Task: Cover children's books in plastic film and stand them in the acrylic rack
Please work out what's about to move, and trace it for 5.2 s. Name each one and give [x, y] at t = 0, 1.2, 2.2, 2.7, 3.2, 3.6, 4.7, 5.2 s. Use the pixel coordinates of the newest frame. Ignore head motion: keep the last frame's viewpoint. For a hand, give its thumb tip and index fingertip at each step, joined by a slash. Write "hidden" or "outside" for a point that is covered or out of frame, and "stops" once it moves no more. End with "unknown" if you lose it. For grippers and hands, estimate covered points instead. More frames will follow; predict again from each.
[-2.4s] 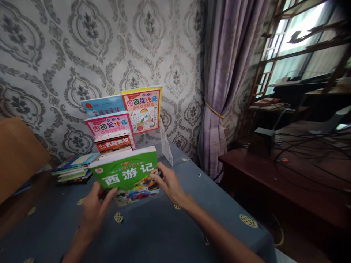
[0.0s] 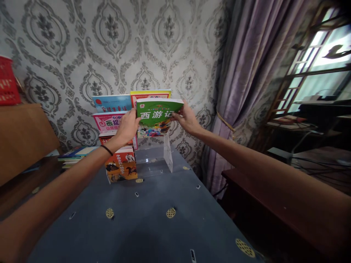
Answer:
green Journey to the West book: [156, 118] [155, 126] stops
left hand: [139, 118]/[141, 115] [140, 127]/[141, 116] [141, 119]/[146, 114] [140, 113]/[143, 110] [140, 115]/[143, 110] [139, 115]/[142, 109] [120, 121]/[119, 115] [120, 122]/[118, 116]

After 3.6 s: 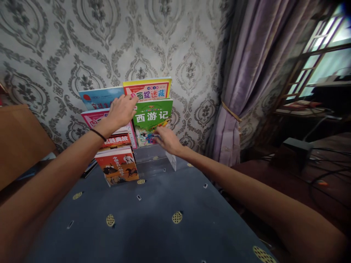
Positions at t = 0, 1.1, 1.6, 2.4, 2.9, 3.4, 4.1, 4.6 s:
blue book with carp cover: [78, 154] [78, 154] [78, 154] [78, 154] [78, 154] [76, 154] [74, 157] [71, 170]
left hand: [135, 111]/[138, 104] [114, 119]/[112, 112] [113, 120]/[112, 113] [106, 146]/[109, 138] [84, 172]/[83, 167] [92, 159]/[90, 156] [85, 162]/[87, 163] [80, 182]/[80, 180]
right hand: [156, 136]/[154, 135] [153, 145]/[149, 138] [152, 144]/[147, 136] [155, 170]/[150, 163] [137, 212]/[134, 207] [114, 227]/[108, 226] [115, 230]/[109, 229] [112, 229]/[106, 232]

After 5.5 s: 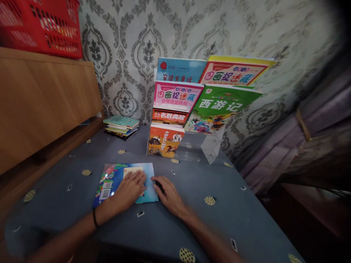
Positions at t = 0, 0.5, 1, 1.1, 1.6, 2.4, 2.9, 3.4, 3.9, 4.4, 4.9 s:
blue book with carp cover: [126, 183] [123, 186] [127, 183] [128, 184] [126, 186] [127, 186] [127, 183] [128, 184] [126, 184] [130, 182] [140, 189]
left hand: [143, 186]/[146, 178] [120, 173]/[123, 165] [119, 172]/[123, 165] [122, 171]/[124, 163] [122, 172]/[125, 164] [119, 176]/[126, 170] [111, 174]/[114, 165] [118, 182]/[119, 173] [139, 202]/[140, 187] [127, 184]/[128, 191] [124, 160]/[125, 167]
right hand: [154, 185]/[149, 180] [125, 186]/[126, 176] [147, 178]/[148, 167] [148, 178]/[148, 167] [125, 176]/[127, 164] [131, 174]/[135, 163] [137, 175]/[141, 163] [147, 185]/[149, 172] [148, 183]/[146, 176] [150, 186]/[149, 182] [164, 175]/[162, 180]

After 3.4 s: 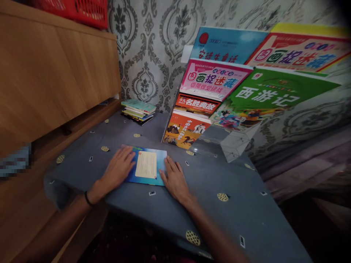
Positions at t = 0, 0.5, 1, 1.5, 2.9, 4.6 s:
blue book with carp cover: [143, 166] [141, 165] [147, 164] [159, 171] [159, 172] [160, 174]
left hand: [134, 162]/[135, 154] [151, 183]/[153, 171] [145, 165]/[145, 172] [147, 142]/[144, 149] [141, 161]/[147, 156] [167, 184]/[177, 179]
right hand: [160, 170]/[163, 159] [163, 168]/[161, 162] [166, 171]/[165, 168] [185, 164]/[180, 169] [155, 163]/[162, 149] [161, 165]/[164, 153]

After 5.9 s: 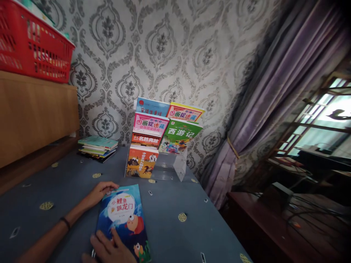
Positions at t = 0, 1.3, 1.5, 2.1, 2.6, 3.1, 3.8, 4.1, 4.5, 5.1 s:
blue book with carp cover: [123, 221] [120, 224] [120, 225] [122, 223] [122, 225] stops
left hand: [114, 188]/[118, 189] [112, 221]/[111, 203] [112, 221]/[111, 204] [111, 214]/[110, 199] [112, 215]/[109, 201] [112, 216]/[110, 200] [130, 195]/[134, 190] [131, 193]/[134, 189] [132, 192]/[134, 188] [140, 208]/[142, 192]
right hand: outside/[80, 256] [117, 217]/[119, 201] [122, 206]/[126, 192] [110, 202]/[101, 192] [115, 196]/[116, 184] [127, 197]/[130, 185] [133, 201]/[134, 187] [133, 209]/[135, 193] [130, 253]/[134, 220] outside/[132, 231]

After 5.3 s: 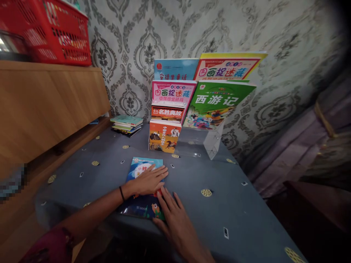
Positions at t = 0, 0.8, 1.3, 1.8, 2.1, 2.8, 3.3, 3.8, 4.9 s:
blue book with carp cover: [144, 187] [142, 186] [145, 188] [146, 185] [145, 187] [144, 184] [143, 184] [143, 186] [142, 178]
left hand: [164, 184]/[169, 174] [165, 188]/[169, 176] [165, 187]/[169, 176] [164, 187]/[171, 175] [165, 188]/[170, 176] [149, 169]/[151, 160] [137, 163]/[136, 155] unknown
right hand: [154, 218]/[154, 193] [156, 220]/[151, 210] [190, 158]/[190, 149] [196, 154]/[197, 145] [187, 166]/[186, 157] [156, 179]/[155, 169] [151, 203]/[153, 184] [152, 204]/[157, 180] [153, 175]/[147, 175]

